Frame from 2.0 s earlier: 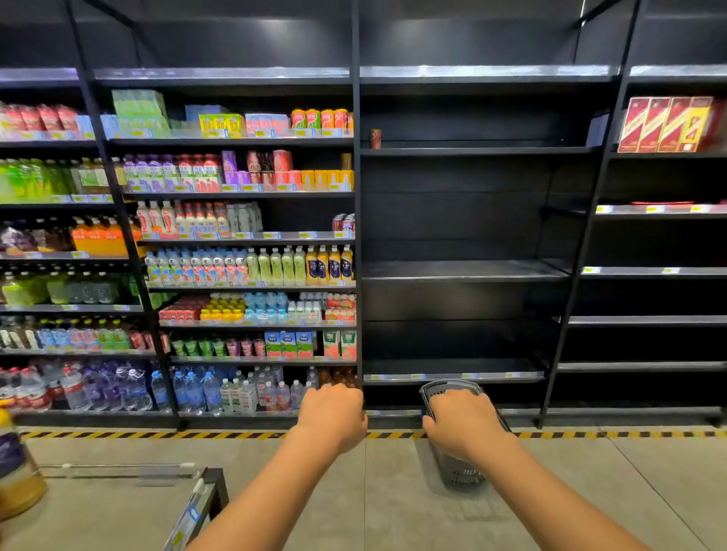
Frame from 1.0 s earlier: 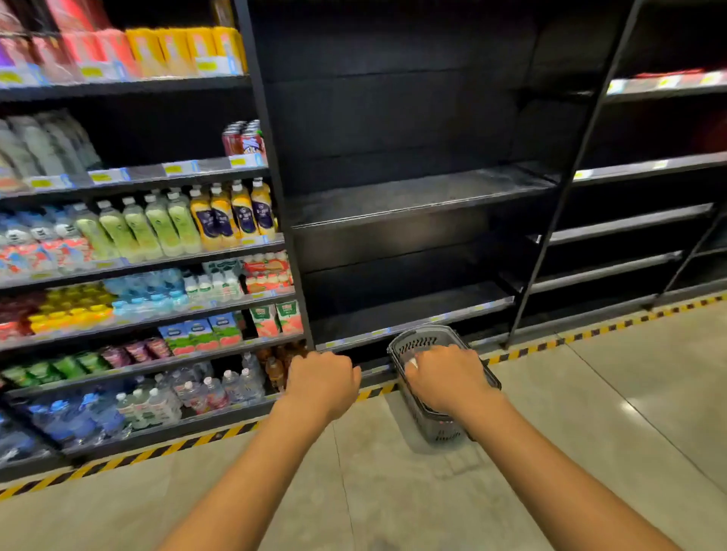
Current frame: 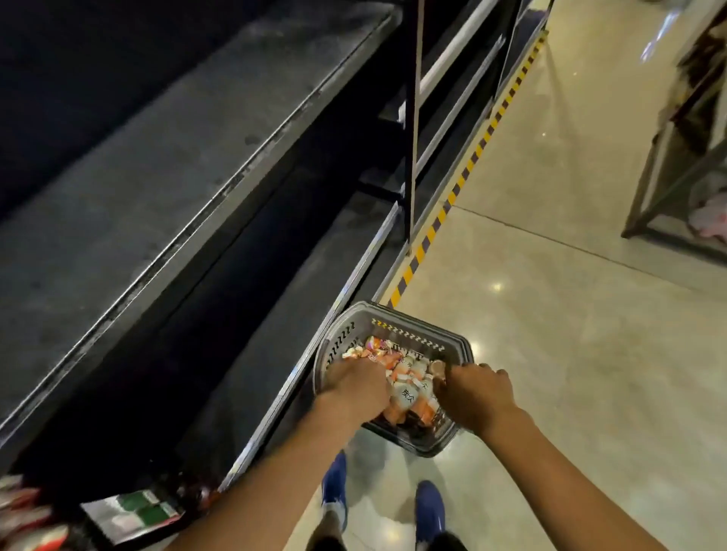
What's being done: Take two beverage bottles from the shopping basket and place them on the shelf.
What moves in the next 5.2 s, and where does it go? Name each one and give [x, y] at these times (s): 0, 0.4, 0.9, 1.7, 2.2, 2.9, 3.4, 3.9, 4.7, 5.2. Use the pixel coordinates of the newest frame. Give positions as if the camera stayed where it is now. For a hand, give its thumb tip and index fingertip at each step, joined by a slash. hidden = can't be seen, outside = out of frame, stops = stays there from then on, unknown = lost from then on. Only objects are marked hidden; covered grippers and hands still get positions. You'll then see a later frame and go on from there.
white and orange latte bottle: hidden hidden [373, 381] [368, 344] [153, 304] hidden hidden hidden hidden hidden
white and orange latte bottle: hidden [393, 373] [404, 395] [415, 341] [288, 267] hidden hidden hidden hidden hidden
left hand: [384, 373]/[372, 378] [381, 359]/[377, 363] [389, 380]/[369, 368] [387, 339]/[374, 320] [225, 264]/[169, 234] unknown
right hand: [438, 373]/[448, 383] [399, 372]/[409, 382] [392, 381]/[415, 400] [399, 329]/[420, 322] [250, 264]/[284, 220] unknown

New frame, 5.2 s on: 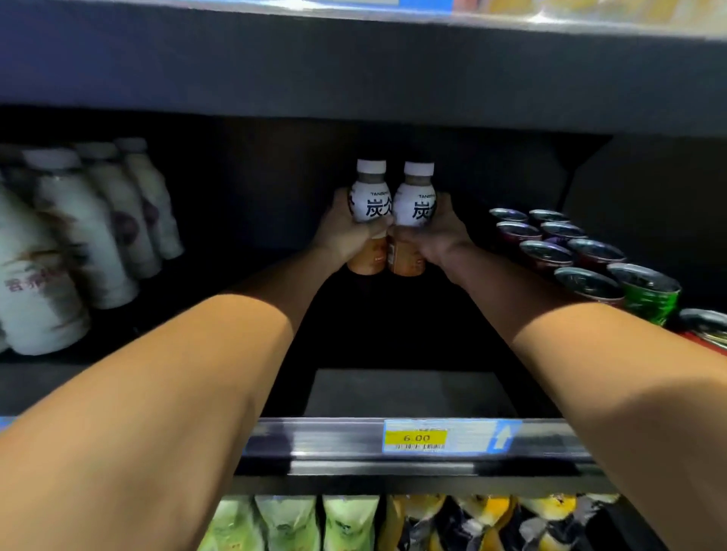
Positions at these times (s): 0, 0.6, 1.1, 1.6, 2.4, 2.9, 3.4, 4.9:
white and orange latte bottle: [413, 219] [415, 214] [414, 204] stops
left hand: [399, 217]/[364, 205] [397, 217]/[356, 204] [372, 209]/[348, 196] [580, 395]/[527, 380] unknown
right hand: [388, 229]/[421, 201] [389, 222]/[427, 206] [429, 193]/[435, 201] [593, 391]/[616, 447] unknown

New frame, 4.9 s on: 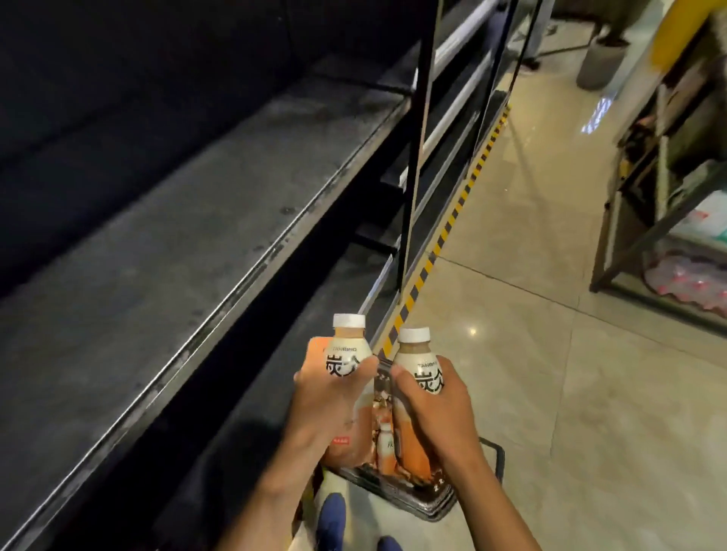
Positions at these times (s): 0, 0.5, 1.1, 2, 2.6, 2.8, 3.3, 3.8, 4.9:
white and orange latte bottle: [348, 390] outside hidden hidden hidden hidden hidden hidden hidden
white and orange latte bottle: [418, 403] outside hidden hidden hidden hidden hidden hidden hidden
left hand: [376, 356]/[356, 352] outside unknown
right hand: [395, 365]/[410, 362] outside unknown

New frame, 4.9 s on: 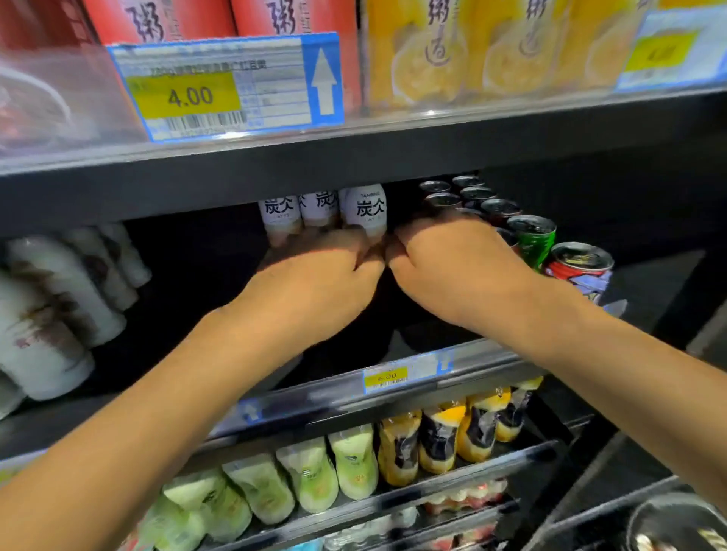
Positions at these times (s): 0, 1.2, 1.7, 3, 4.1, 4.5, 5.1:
white and orange latte bottle: hidden hidden outside outside outside outside [291, 327]
white and orange latte bottle: hidden hidden outside outside outside outside [386, 323]
left hand: [378, 246]/[369, 260] outside outside outside outside outside [332, 305]/[311, 306]
right hand: [387, 237]/[404, 255] outside outside outside outside outside [333, 334]/[342, 311]

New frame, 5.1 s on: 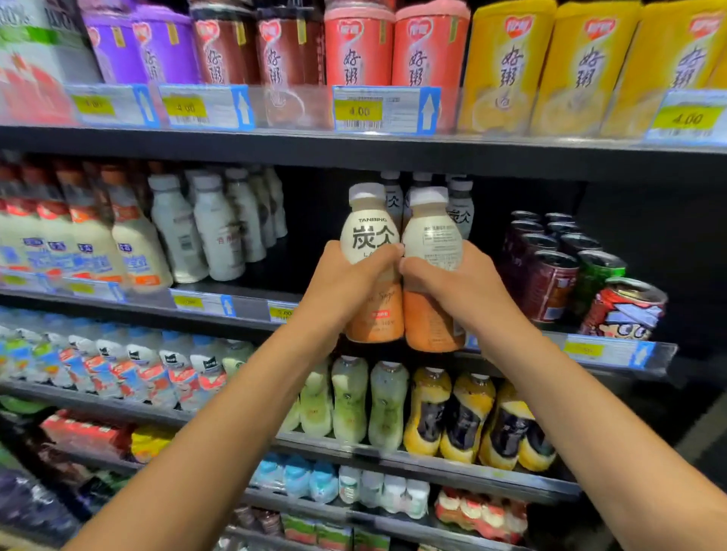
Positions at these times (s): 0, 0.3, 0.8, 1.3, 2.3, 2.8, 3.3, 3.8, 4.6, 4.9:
white and orange latte bottle: [373, 264] [371, 230] [377, 228] [383, 221] stops
white and orange latte bottle: [433, 269] [418, 235] [410, 233] [414, 224] [415, 218] [421, 216] stops
left hand: [402, 249]/[389, 256] [392, 214]/[384, 221] [398, 223]/[383, 218] [401, 219]/[381, 215] [403, 212]/[377, 216] [438, 274]/[414, 300] outside outside outside outside
right hand: [397, 263]/[408, 262] [387, 213]/[411, 222] [374, 229]/[415, 223] [399, 228]/[436, 195] [409, 217]/[440, 192] [468, 280]/[478, 310] outside outside outside outside

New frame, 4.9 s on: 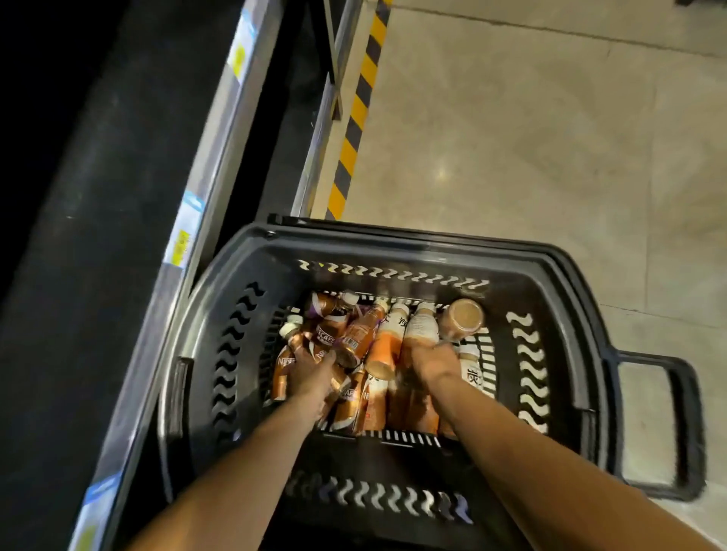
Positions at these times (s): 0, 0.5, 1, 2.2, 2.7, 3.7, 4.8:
white and orange latte bottle: [418, 344] [420, 348] [640, 483] hidden hidden hidden hidden
left hand: [337, 346]/[313, 354] [333, 339]/[314, 355] outside/[391, 443] unknown
right hand: [401, 335]/[430, 349] [391, 329]/[423, 346] outside unknown

